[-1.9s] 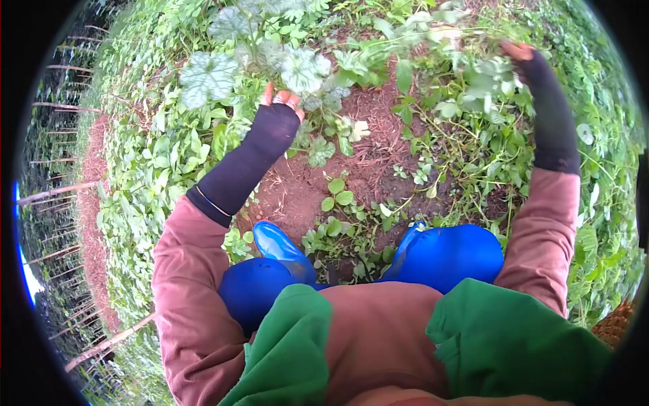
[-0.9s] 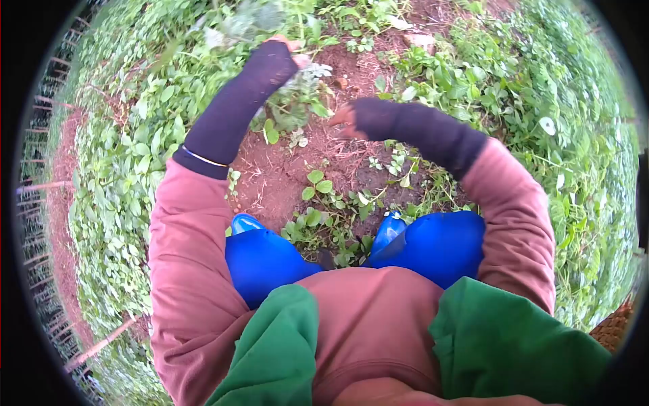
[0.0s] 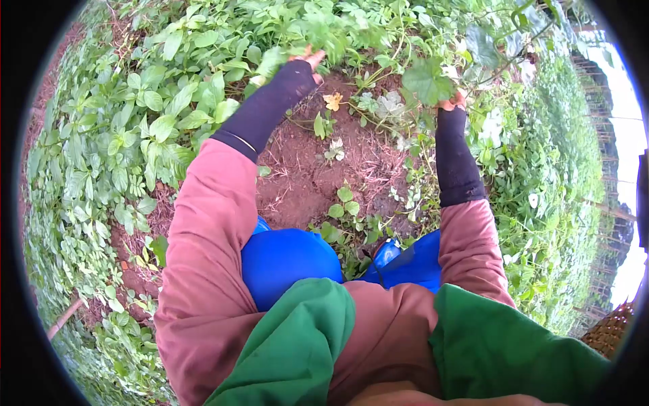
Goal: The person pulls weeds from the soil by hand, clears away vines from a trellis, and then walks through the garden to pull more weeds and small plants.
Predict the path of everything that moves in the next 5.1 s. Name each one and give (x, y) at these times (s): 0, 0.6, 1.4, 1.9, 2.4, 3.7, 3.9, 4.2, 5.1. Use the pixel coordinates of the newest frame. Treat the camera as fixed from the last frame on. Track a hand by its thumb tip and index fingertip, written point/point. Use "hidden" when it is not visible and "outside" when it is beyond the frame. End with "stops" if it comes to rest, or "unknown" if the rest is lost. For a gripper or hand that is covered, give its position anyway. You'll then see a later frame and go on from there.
vine with large veined leaves: (456, 66) (366, 55) stops
handful of small weeds with a yellow leaf: (350, 99) (350, 99) (335, 100) (354, 113) (361, 92) (349, 62) (349, 61) (348, 60) (376, 51)
tall weed with feathery leaves: (319, 30) (264, 34) (254, 45) (251, 50) (256, 52) (242, 51) (278, 58) (306, 71) (306, 71)
left hand: (318, 78)/(322, 53) (289, 65)/(284, 46) (279, 67)/(273, 49) (279, 69)/(272, 51) (279, 69)/(272, 52) (280, 82)/(283, 67) (287, 111)/(292, 97) (291, 148)/(297, 132) (291, 156)/(294, 139)
right hand: (441, 89)/(450, 86) (347, 146)/(345, 142) (337, 97)/(334, 93) (324, 96)/(315, 88) (359, 82)/(361, 85) (349, 74)/(352, 60) (345, 75)/(348, 63) (339, 71)/(345, 61) (368, 63)/(378, 62)

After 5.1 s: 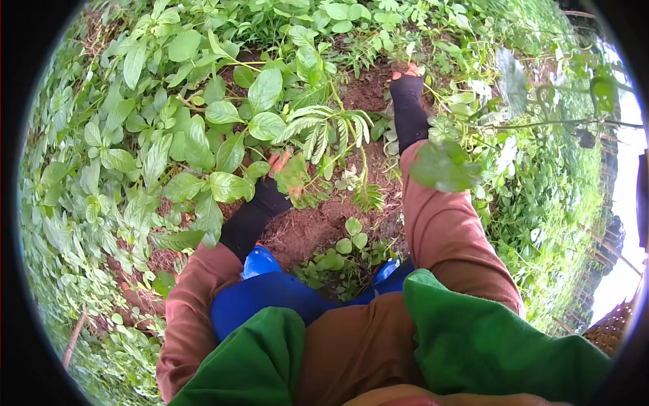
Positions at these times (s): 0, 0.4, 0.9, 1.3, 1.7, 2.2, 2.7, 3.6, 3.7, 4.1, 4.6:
handful of small weeds with a yellow leaf: (406, 56) (391, 61) (378, 50) (380, 62) (371, 68) (340, 146) (384, 188) (532, 235) (554, 255) hidden hidden
seedling with rounded leaves: hidden hidden hidden hidden hidden (322, 172) (317, 159) hidden hidden hidden hidden
left hand: (297, 186)/(301, 167) (280, 169)/(294, 158) (296, 184)/(298, 159) (296, 185)/(298, 168) (299, 187)/(302, 165) (310, 194)/(313, 176) (329, 203)/(331, 196) (353, 207)/(363, 188) (349, 193)/(358, 167) (282, 116)/(283, 88) (282, 154)/(290, 146)
right hand: (395, 71)/(406, 71) (374, 79)/(387, 62) (377, 67)/(386, 63) (366, 78)/(375, 74) (358, 95)/(368, 87) (345, 162)/(341, 141) (375, 207)/(379, 191) (528, 273)/(538, 264) (538, 284)/(550, 274) (377, 228)/(377, 213) (355, 208)/(362, 192)

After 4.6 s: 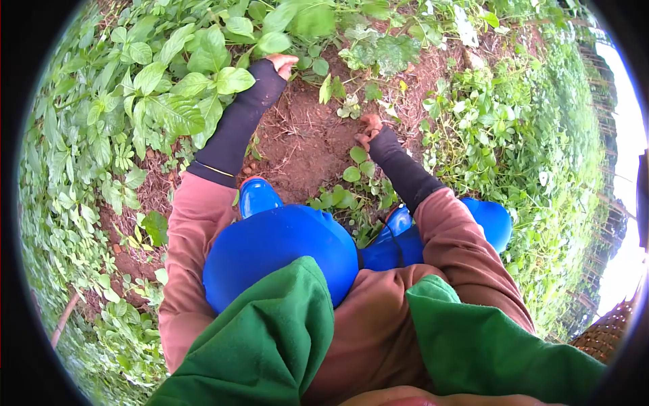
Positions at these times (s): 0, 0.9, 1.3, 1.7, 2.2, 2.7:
tuft of small green weeds: (330, 51) (314, 38) (330, 18) (320, 14) outside (307, 36)
left hand: (287, 68)/(295, 60) (274, 24)/(288, 3) (275, 117)/(286, 100) (278, 123)/(287, 102) stops
right hand: (360, 137)/(366, 121) (318, 39)/(319, 39) (319, 29)/(323, 29) (314, 25)/(320, 20) outside/(342, 4) (320, 58)/(315, 48)

